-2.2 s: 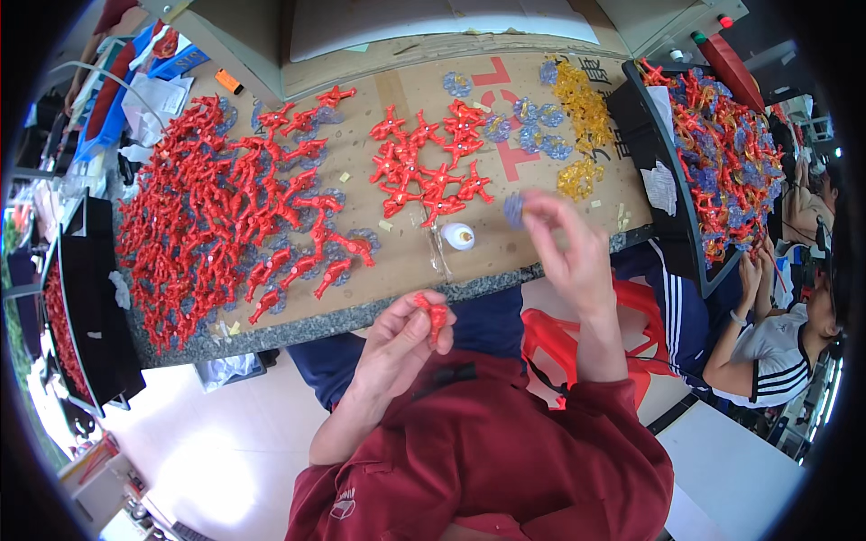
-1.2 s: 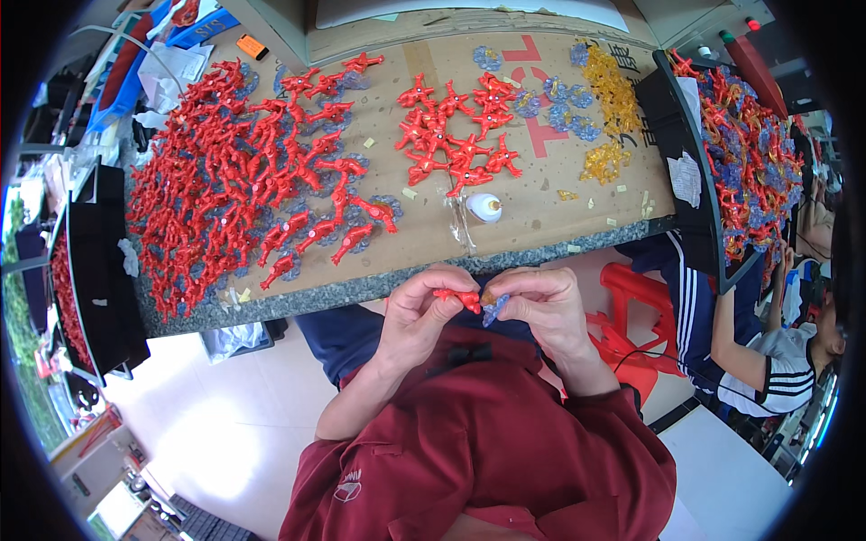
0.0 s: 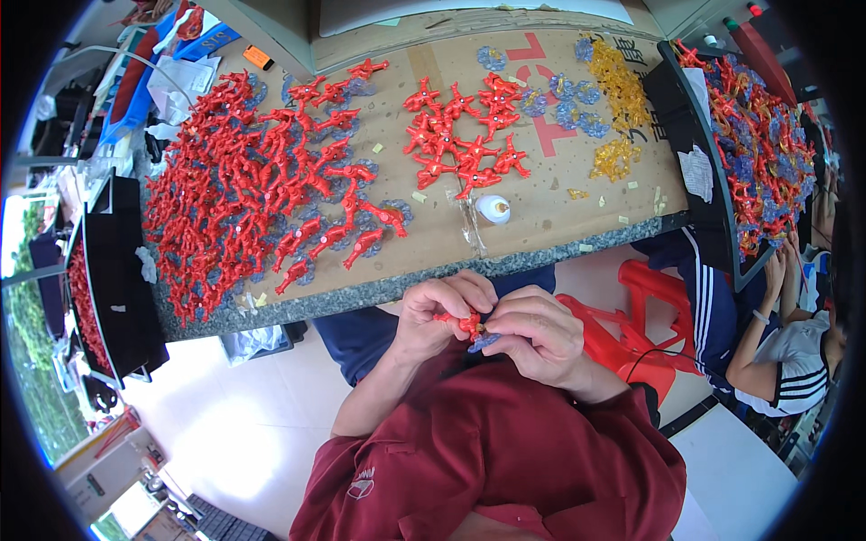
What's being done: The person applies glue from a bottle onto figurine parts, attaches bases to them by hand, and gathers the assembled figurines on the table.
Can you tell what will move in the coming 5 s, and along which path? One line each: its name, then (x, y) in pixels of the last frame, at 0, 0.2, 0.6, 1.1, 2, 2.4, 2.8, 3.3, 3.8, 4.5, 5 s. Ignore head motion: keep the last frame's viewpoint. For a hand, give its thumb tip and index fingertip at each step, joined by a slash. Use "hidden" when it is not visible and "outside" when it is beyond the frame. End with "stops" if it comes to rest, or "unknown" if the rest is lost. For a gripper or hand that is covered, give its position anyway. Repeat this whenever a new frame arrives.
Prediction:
white glue bottle: (494, 208) (494, 208) (494, 208) (492, 211) (589, 220) (545, 289) (521, 304) (525, 306) (506, 220) (497, 210) (497, 210)
red figurine: (464, 323) (463, 323) (461, 326) (449, 283) (426, 202) stops
red figurine: (501, 89) (501, 89) (501, 89) (501, 89) (507, 94) (444, 278) (440, 281) (449, 282) (444, 285) (451, 285) (486, 302)
translucent blue base: (483, 341) (482, 340) (483, 338) hidden hidden (429, 209) stops
translucent blue base: (532, 103) (532, 103) (532, 103) (532, 103) (532, 103) (532, 103) (532, 103) (532, 103) (532, 103) (554, 115) (509, 297)
left hand: (463, 334)/(461, 321) (465, 332)/(462, 320) (469, 336)/(466, 321) (436, 222)/(434, 196) (505, 87)/(506, 78) (428, 279)/(450, 254) (419, 280)/(446, 256) (429, 278)/(458, 251) (427, 288)/(449, 259) (434, 288)/(454, 261) (471, 303)/(493, 284)
right hand: (482, 347)/(493, 324) (480, 348)/(492, 324) (483, 342)/(489, 321) (492, 231)/(511, 194) (564, 232)/(581, 198) (517, 300)/(537, 261) (499, 315)/(510, 276) (503, 317)/(512, 277) (506, 229)/(509, 202) (561, 126)/(562, 97) (519, 313)/(503, 276)

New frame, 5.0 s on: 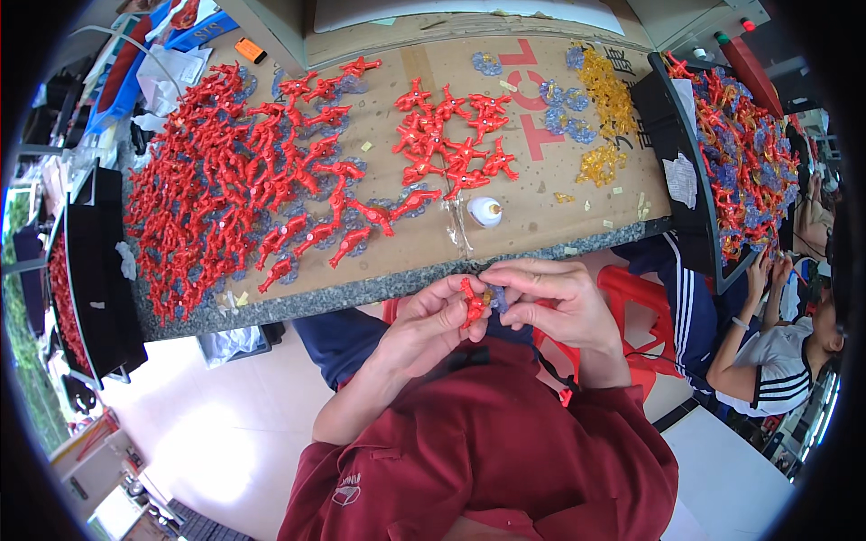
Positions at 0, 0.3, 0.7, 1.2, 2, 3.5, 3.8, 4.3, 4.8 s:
white glue bottle: (484, 211) (484, 211) (484, 211) (484, 211) (484, 211) (488, 212) (510, 219) (508, 217) (529, 231)
red figurine: (415, 200) (415, 200) (415, 200) (415, 200) (415, 200) (415, 200) (393, 213) (345, 150) (351, 158)
red figurine: (472, 303) (460, 307) (465, 311) (461, 321) (455, 330) (319, 230) stops
red figurine: (419, 168) (419, 168) (419, 168) (419, 168) (419, 168) (419, 168) (419, 168) (419, 168) (425, 207)
red figurine with blue base: (375, 214) (375, 214) (375, 214) (375, 214) (375, 214) (375, 214) (354, 206) (340, 201) (324, 197)
translucent blue base: (497, 298) (496, 316) (489, 317) (481, 332) (467, 349) (331, 240) stops
left hand: (457, 303)/(480, 285) (460, 317)/(461, 296) (466, 319)/(458, 305) (456, 326)/(451, 321) (448, 330)/(444, 334) (379, 270)/(364, 254) (419, 228)/(431, 207) (367, 189)/(373, 157) (440, 238)/(441, 206)
right hand: (505, 314)/(490, 276) (501, 314)/(495, 295) (498, 313)/(493, 298) (481, 338)/(490, 311) (466, 361)/(479, 336) (481, 228)/(496, 200) (503, 234)/(516, 207) (499, 231)/(514, 204) (513, 240)/(529, 208)

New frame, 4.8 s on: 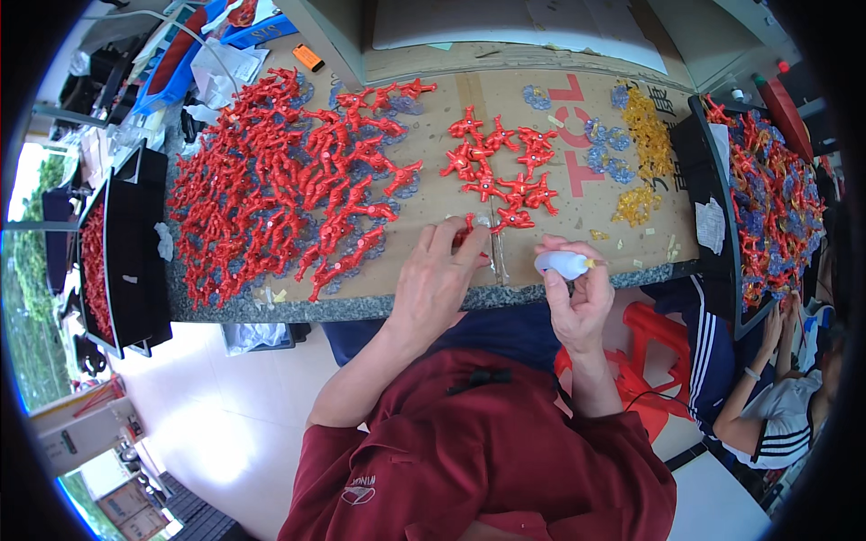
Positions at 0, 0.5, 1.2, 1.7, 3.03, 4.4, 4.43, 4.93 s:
white glue bottle: (563, 265) (551, 265) (503, 286) (521, 295) (538, 295) (457, 241) stops
red figurine: (468, 233) (466, 257) (460, 320) (434, 305) (429, 300) (486, 302) (486, 303) (482, 314)
translucent blue base: (597, 158) (597, 158) (597, 158) (597, 158) (597, 158) (525, 285) (521, 290) (510, 303)
left hand: (478, 263)/(482, 233) (473, 269)/(462, 245) (472, 323)/(480, 297) (447, 316)/(448, 277) (436, 310)/(441, 272) (477, 315)/(493, 295) (478, 314)/(494, 294) (478, 324)/(488, 305)
right hand: (547, 271)/(564, 242) (533, 275)/(544, 241) (490, 291)/(503, 257) (503, 311)/(526, 270) (514, 310)/(532, 269) (528, 289)/(532, 254) (525, 296)/(527, 262) (520, 313)/(510, 293)

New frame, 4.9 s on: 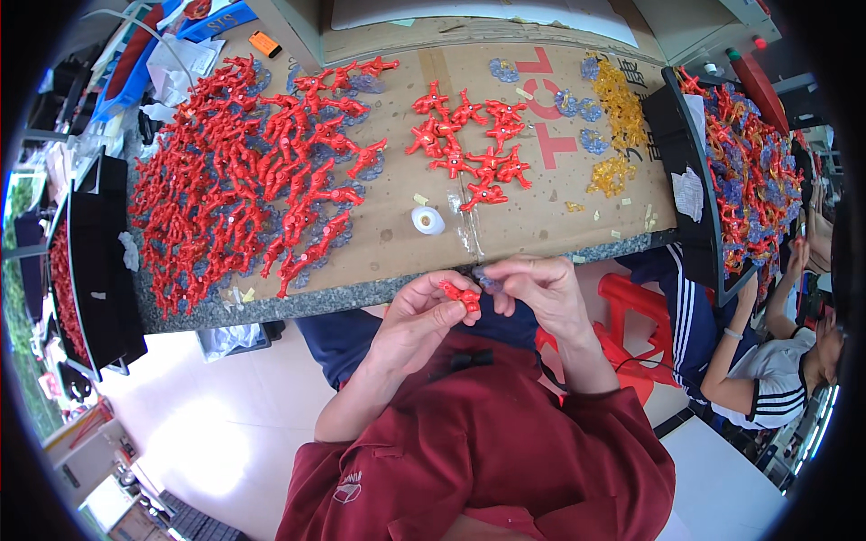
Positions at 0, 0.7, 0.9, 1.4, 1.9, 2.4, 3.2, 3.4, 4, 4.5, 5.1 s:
white glue bottle: (428, 220) (428, 220) (428, 220) (428, 220) (428, 220) (428, 220) (428, 220) (428, 220) (561, 235) (538, 297) (526, 300)
red figurine: (461, 296) (463, 306) (461, 308) (458, 317) (456, 330) (450, 329) (435, 317) (376, 266) (369, 230) stops
red figurine: (483, 195) (483, 195) (483, 195) (483, 195) (483, 195) (483, 195) (483, 195) (483, 195) (490, 198) (431, 266) (433, 268)
translucent blue base: (487, 281) (491, 308) (489, 311) (485, 322) (476, 341) (467, 345) (459, 316) (389, 255) (373, 227) stops
left hand: (456, 306)/(464, 286) (458, 314)/(458, 308) (459, 316)/(457, 310) (462, 326)/(456, 315) (453, 335)/(454, 329) (446, 339)/(446, 334) (437, 322)/(438, 311) (375, 271)/(377, 251) (483, 213)/(484, 178) (416, 272)/(444, 251) (418, 271)/(447, 253)
right hand: (499, 291)/(487, 272) (494, 311)/(482, 285) (492, 315)/(480, 289) (479, 332)/(483, 304) (471, 346)/(478, 324) (464, 353)/(473, 329) (461, 331)/(466, 291) (439, 256)/(451, 212) (545, 241)/(556, 214) (508, 303)/(528, 264) (496, 309)/(512, 269)

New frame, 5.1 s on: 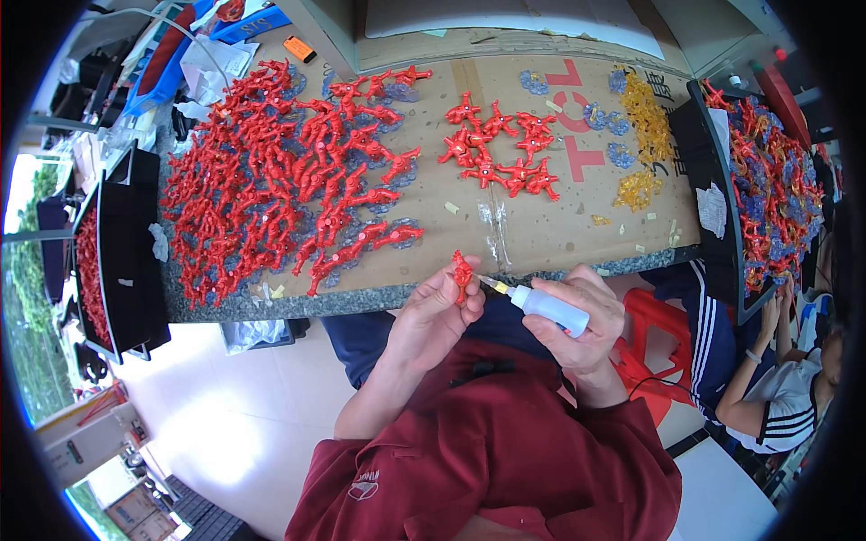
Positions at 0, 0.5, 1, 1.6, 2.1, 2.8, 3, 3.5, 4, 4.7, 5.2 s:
white glue bottle: (549, 310) (565, 298) (519, 227) (519, 223) (519, 223) (519, 223) (519, 223) (519, 223) (519, 223) (519, 223) (549, 235)
red figurine: (461, 275) (469, 278) (462, 284) (478, 286) (491, 312) (491, 318) (493, 322) (496, 323) (486, 336) (465, 278) (435, 218)
translucent blue base: (595, 118) (595, 118) (595, 118) (607, 161) (521, 320) (513, 330) (515, 331) (512, 335) (501, 350) (486, 279) (441, 223)
left hand: (446, 277)/(476, 261) (453, 281)/(481, 260) (450, 293)/(468, 274) (464, 293)/(484, 274) (479, 316)/(499, 303) (485, 323)/(492, 307) (487, 325)/(495, 312) (492, 324)/(500, 310) (486, 336)/(488, 332) (471, 293)/(472, 274) (499, 197)/(488, 164)
right hand: (521, 317)/(538, 278) (535, 313)/(551, 273) (533, 237)/(545, 205) (601, 173)/(607, 139) (524, 330)/(515, 301) (515, 333)/(517, 313) (517, 335)/(519, 315) (510, 338)/(519, 318) (505, 354)/(514, 333) (525, 296)/(537, 273) (537, 246)/(552, 225)

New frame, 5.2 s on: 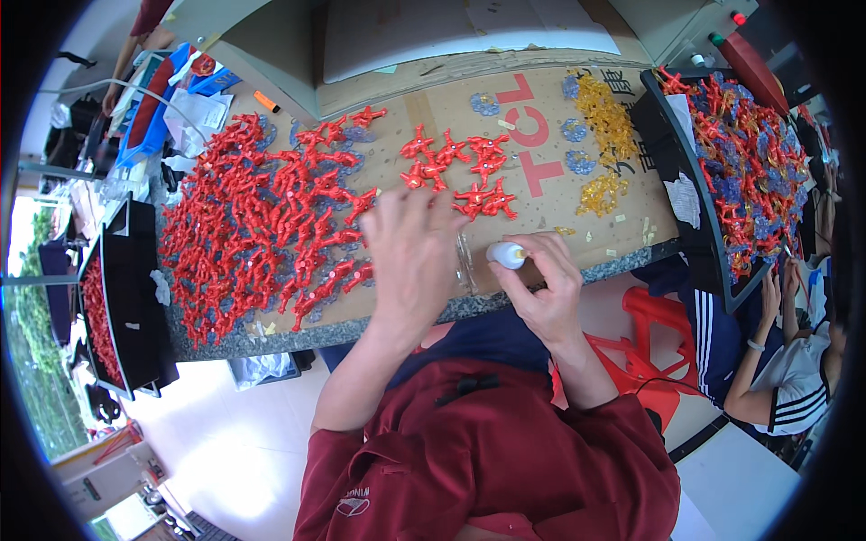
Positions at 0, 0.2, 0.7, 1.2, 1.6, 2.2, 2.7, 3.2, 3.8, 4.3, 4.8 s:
white glue bottle: (507, 254) (541, 260) (510, 269) (482, 302) (497, 334) (500, 337) (492, 267) (432, 241) stops
red figurine: (396, 251) (383, 230) stops
red figurine: (474, 197) (472, 225) (467, 300) (445, 319) (425, 317) (432, 318) (431, 318) (423, 319) (455, 317) (445, 323) (451, 328)
red figurine: (498, 200) (502, 219) (502, 228) (503, 239) stops
translucent blue base: (405, 254) (387, 235) stops
translucent blue base: (579, 162) (579, 162) (579, 162) (579, 162) (579, 162) (579, 162) (579, 162) (546, 217) (489, 300) (474, 338) (473, 341)
left hand: (458, 223)/(443, 193) (479, 221)/(472, 192) (468, 320)/(455, 292) (439, 326)/(436, 297) (413, 319)/(430, 293) (418, 322)/(439, 290) (419, 324)/(437, 292) (413, 326)/(425, 296) (440, 319)/(457, 294) (435, 329)/(444, 305) (442, 334)/(448, 315)
right hand: (501, 265)/(513, 243) (526, 265)/(541, 243) (495, 281)/(502, 250) (466, 318)/(471, 280) (486, 343)/(496, 306) (489, 347)/(496, 314) (489, 277)/(495, 242) (547, 186)/(554, 163) (493, 306)/(486, 278) (481, 341)/(471, 319) (482, 343)/(469, 321)

